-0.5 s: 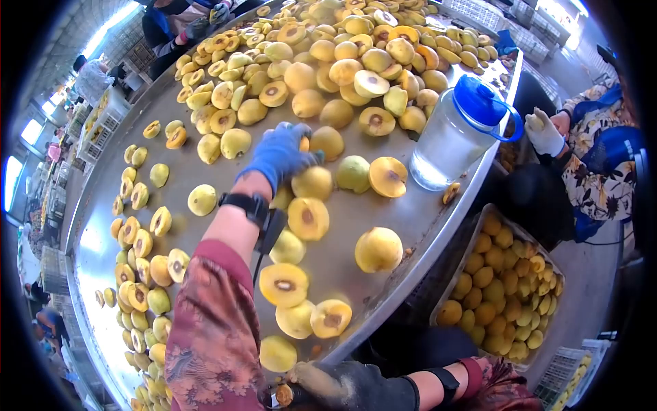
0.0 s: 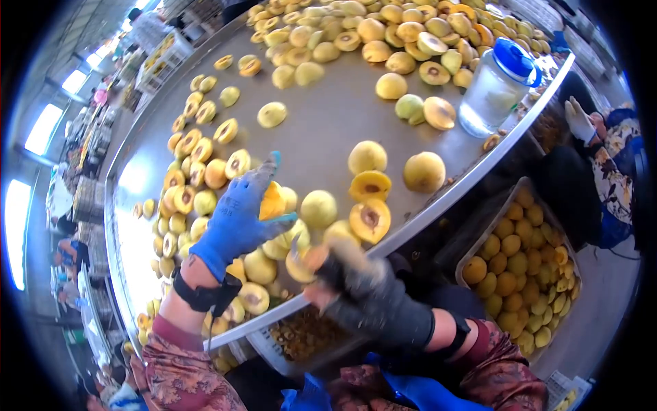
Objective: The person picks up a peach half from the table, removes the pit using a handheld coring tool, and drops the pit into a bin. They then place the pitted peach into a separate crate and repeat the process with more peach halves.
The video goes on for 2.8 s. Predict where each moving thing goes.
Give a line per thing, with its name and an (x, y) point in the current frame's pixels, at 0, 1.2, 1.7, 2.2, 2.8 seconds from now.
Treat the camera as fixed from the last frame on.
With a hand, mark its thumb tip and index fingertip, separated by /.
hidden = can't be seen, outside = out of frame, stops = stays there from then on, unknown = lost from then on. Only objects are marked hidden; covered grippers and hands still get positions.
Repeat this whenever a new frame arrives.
yellow peach half: (271, 202) (211, 368) (230, 367) (238, 371) (230, 361)
black-handled coring tool: (326, 267) (239, 354) (240, 346) (249, 355) (244, 352)
left hand: (292, 220)/(274, 161) (182, 373)/(185, 330) (262, 383)/(213, 342) (224, 372)/(227, 348) (212, 356)/(221, 331)
right hand: (315, 290)/(314, 252) (233, 368)/(227, 350) (231, 361)/(229, 341) (241, 367)/(238, 352) (233, 361)/(228, 340)

